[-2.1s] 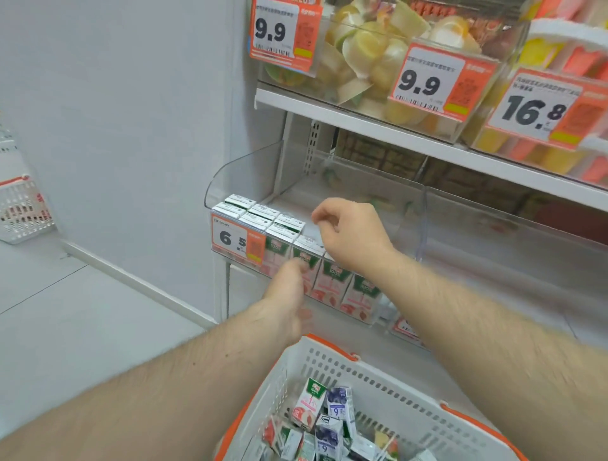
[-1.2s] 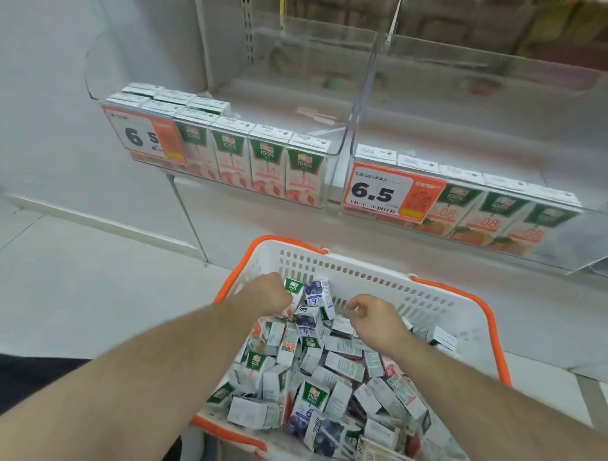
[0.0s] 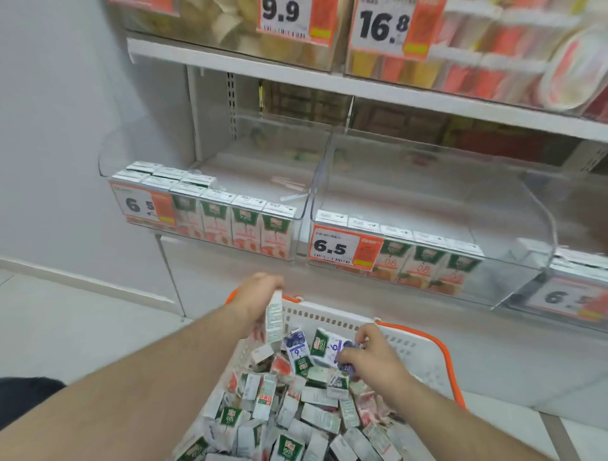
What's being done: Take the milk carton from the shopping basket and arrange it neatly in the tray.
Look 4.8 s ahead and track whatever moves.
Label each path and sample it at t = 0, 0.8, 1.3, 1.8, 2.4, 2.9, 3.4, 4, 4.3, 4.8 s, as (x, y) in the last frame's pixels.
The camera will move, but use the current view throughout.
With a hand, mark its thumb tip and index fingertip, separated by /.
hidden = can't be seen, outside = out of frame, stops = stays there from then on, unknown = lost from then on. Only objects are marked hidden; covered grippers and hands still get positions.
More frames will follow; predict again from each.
peach juice carton: (275, 318) (337, 288) (417, 292) (569, 280) (520, 330) (520, 329) (529, 323) (493, 302) (461, 292) (371, 241)
grape juice carton: (333, 349) (388, 294) (470, 287) outside (558, 225) (552, 237) (561, 239) (561, 239) (561, 239) hidden
left hand: (288, 287)/(284, 291) (373, 301)/(379, 269) (457, 308)/(462, 273) outside/(604, 246) (566, 276)/(541, 271) (561, 268)/(543, 263) (573, 254)/(525, 221) (461, 231)/(476, 257) (447, 309)/(449, 278) (355, 266)/(366, 233)
right hand: (339, 361)/(356, 346) (380, 332)/(384, 295) (455, 313)/(469, 266) outside (528, 218)/(548, 227) (531, 235)/(535, 243) (587, 203)/(567, 207) (492, 298)/(488, 288) (467, 303)/(457, 274) (406, 252)/(396, 222)

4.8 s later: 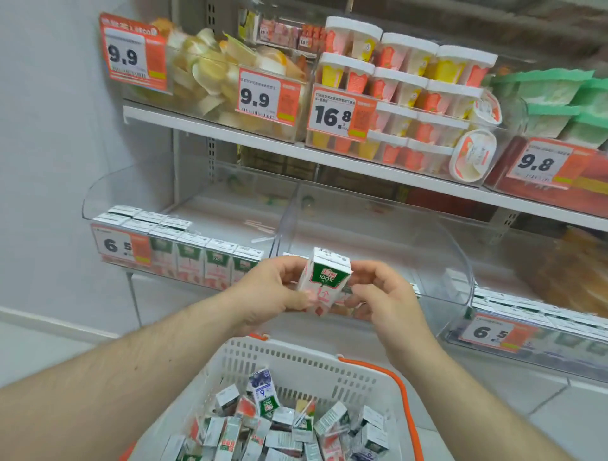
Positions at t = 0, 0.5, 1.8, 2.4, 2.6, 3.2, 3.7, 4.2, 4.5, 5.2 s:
peach juice carton: (323, 282) (232, 250) (204, 232) stops
grape juice carton: (263, 392) (263, 392) (263, 392) (263, 392) (263, 392) (263, 392) (263, 391) (274, 385) (306, 357) (353, 326)
peach juice carton: (227, 398) (227, 398) (227, 398) (227, 398) (227, 398) (227, 398) (227, 398) (228, 400) (258, 360) (287, 364)
left hand: (311, 303)/(321, 275) (231, 250)/(235, 236) (175, 229)/(180, 248) (248, 298)/(249, 302) (258, 327)/(257, 327) (219, 425)/(213, 430) (206, 457)/(232, 415) (237, 385)/(233, 374) (255, 330)/(256, 340) (341, 355)/(346, 316)
right hand: (352, 292)/(343, 267) (238, 213)/(245, 232) (212, 231)/(214, 239) (236, 248)/(233, 255) (269, 303)/(264, 312) (285, 402)/(282, 407) (247, 409)/(268, 394) (272, 408)/(272, 398) (307, 383)/(305, 368) (350, 333)/(358, 266)

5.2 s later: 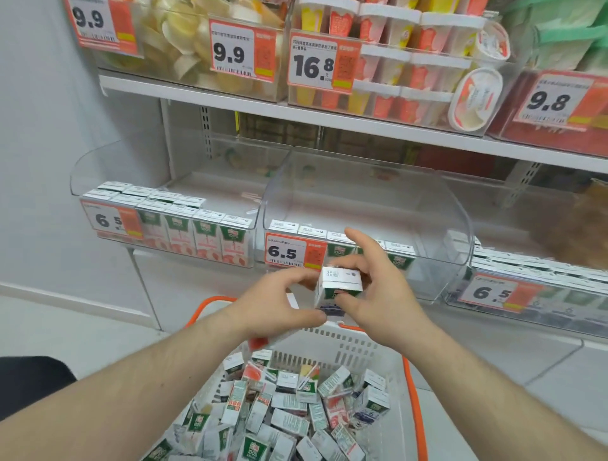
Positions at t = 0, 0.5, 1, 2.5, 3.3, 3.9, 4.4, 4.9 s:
grape juice carton: (339, 288) (420, 273) (520, 259) (484, 250) (502, 245) stops
peach juice carton: (275, 328) (374, 283) (419, 326) hidden (394, 297) (405, 300) (368, 283) (317, 253)
left hand: (326, 316)/(332, 278) (405, 285)/(405, 282) (481, 278)/(472, 238) (472, 276)/(480, 261) (389, 271)/(412, 278) (411, 309)/(410, 290) (380, 295)/(379, 270) (322, 277)/(331, 244)
right hand: (336, 295)/(341, 226) (395, 275)/(428, 241) (552, 238)/(534, 251) (489, 242)/(487, 255) (398, 331)/(394, 278) (429, 309)/(387, 293) (405, 308)/(401, 295) (299, 260)/(330, 214)

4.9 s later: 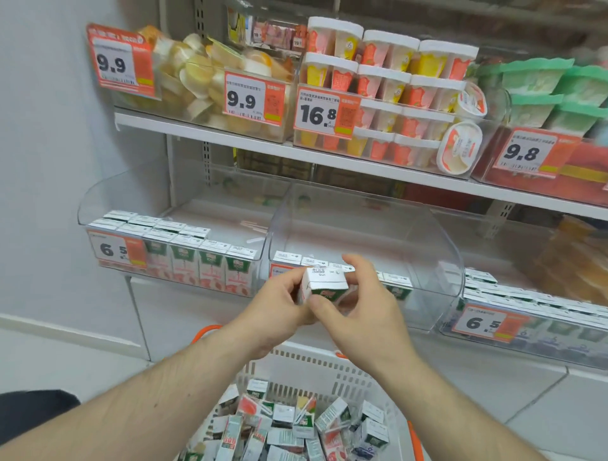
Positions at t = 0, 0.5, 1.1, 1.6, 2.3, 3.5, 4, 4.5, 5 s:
peach juice carton: (324, 286) (210, 202) (222, 237) (226, 238) (220, 236) stops
orange and green juice carton: hidden hidden hidden hidden hidden outside outside (330, 388) (325, 324)
grape juice carton: hidden hidden hidden hidden outside outside outside (251, 368) (246, 368)
left hand: (328, 310)/(336, 277) (198, 236)/(192, 227) (192, 233)/(199, 255) (191, 233)/(197, 257) (234, 283)/(242, 296) outside outside/(228, 458) (248, 341)/(265, 341) (293, 326)/(304, 335)
right hand: (309, 294)/(337, 250) (199, 189)/(214, 185) (210, 236)/(216, 238) (226, 239)/(227, 232) (210, 241)/(207, 244) outside outside (323, 358)/(310, 375) (309, 350)/(319, 288)

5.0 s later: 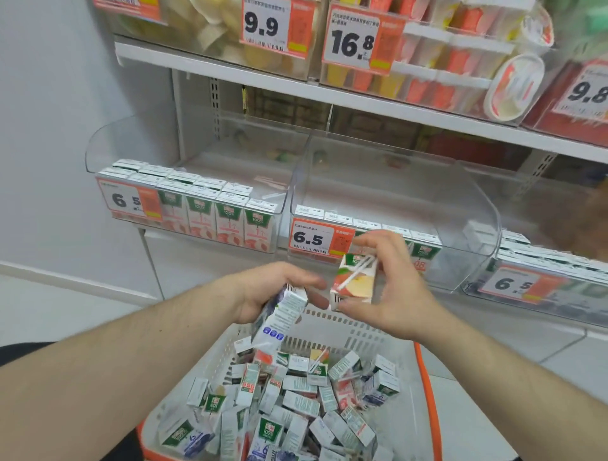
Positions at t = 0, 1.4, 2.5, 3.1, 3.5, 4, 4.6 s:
orange and green juice carton: (354, 279) (375, 254) (482, 207) (456, 259) (453, 263) stops
grape juice carton: (279, 319) (351, 274) hidden hidden hidden (392, 275) (390, 273)
left hand: (317, 281)/(328, 291) (363, 276)/(348, 258) (400, 280)/(407, 227) (398, 281)/(406, 227) (397, 277)/(407, 224) (390, 236)/(385, 221) (368, 235)/(378, 237)
right hand: (338, 305)/(347, 243) (386, 252)/(385, 241) (491, 196)/(487, 186) (447, 229)/(449, 242) (445, 228)/(450, 243) (429, 219)/(445, 230) (382, 255)/(364, 281)

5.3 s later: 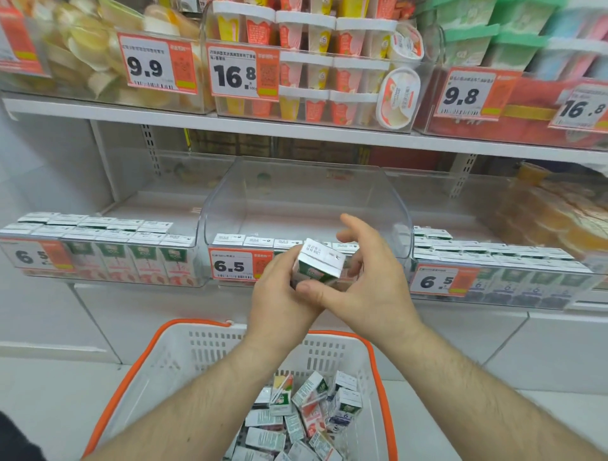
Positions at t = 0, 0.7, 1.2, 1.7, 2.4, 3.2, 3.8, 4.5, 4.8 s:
grape juice carton: (318, 265) (468, 198) (455, 226) (456, 236) hidden hidden hidden hidden hidden
grape juice carton: hidden hidden hidden hidden hidden outside outside (242, 348) (208, 320)
orange and green juice carton: hidden hidden hidden hidden hidden outside outside (299, 340) (282, 304)
left hand: (338, 286)/(328, 259) (438, 242)/(411, 193) (428, 242)/(408, 201) (425, 244)/(406, 203) (436, 274)/(423, 220) (278, 394)/(283, 366) outside (252, 335)/(255, 324) (229, 298)/(227, 297)
right hand: (295, 288)/(337, 211) (476, 182)/(477, 187) (444, 221)/(448, 214) (444, 201)/(452, 212) (438, 226)/(444, 242) (301, 365)/(304, 383) outside (319, 317)/(312, 329) (310, 284)/(300, 297)

